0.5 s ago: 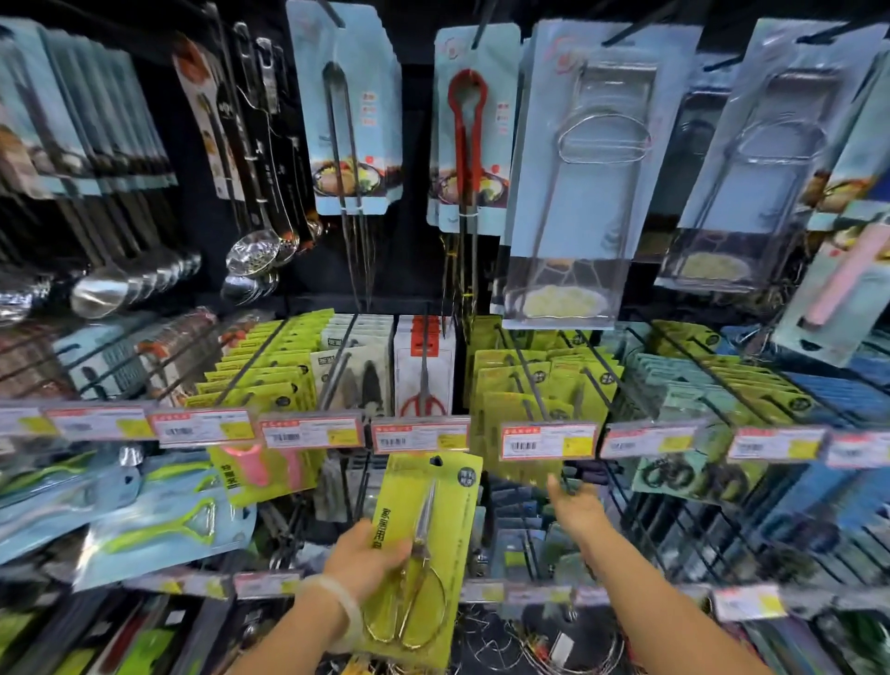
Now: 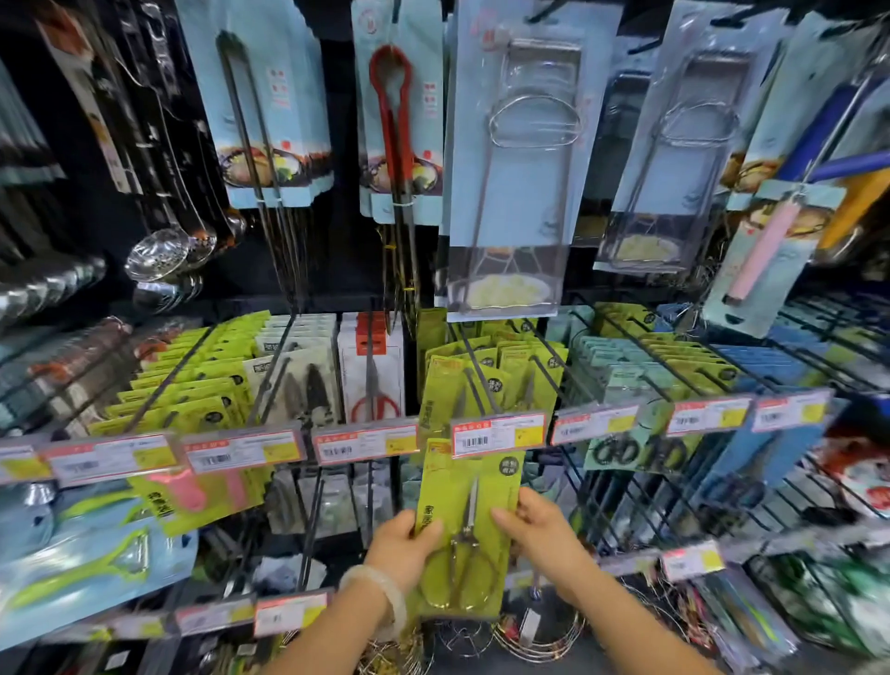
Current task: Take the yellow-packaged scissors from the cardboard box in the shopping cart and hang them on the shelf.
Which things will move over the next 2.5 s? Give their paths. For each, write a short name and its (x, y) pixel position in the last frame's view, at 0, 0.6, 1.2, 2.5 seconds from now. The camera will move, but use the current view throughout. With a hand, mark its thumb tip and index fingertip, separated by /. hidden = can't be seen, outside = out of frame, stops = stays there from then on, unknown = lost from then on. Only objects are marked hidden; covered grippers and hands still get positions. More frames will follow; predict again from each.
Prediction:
yellow-packaged scissors: (467, 530) (482, 495) stops
left hand: (443, 518)/(440, 524) (455, 483)/(461, 481) (457, 483)/(465, 486) (452, 480)/(454, 499)
right hand: (492, 513)/(487, 508) (503, 468)/(496, 447) (504, 468)/(494, 456) (501, 466)/(491, 466)

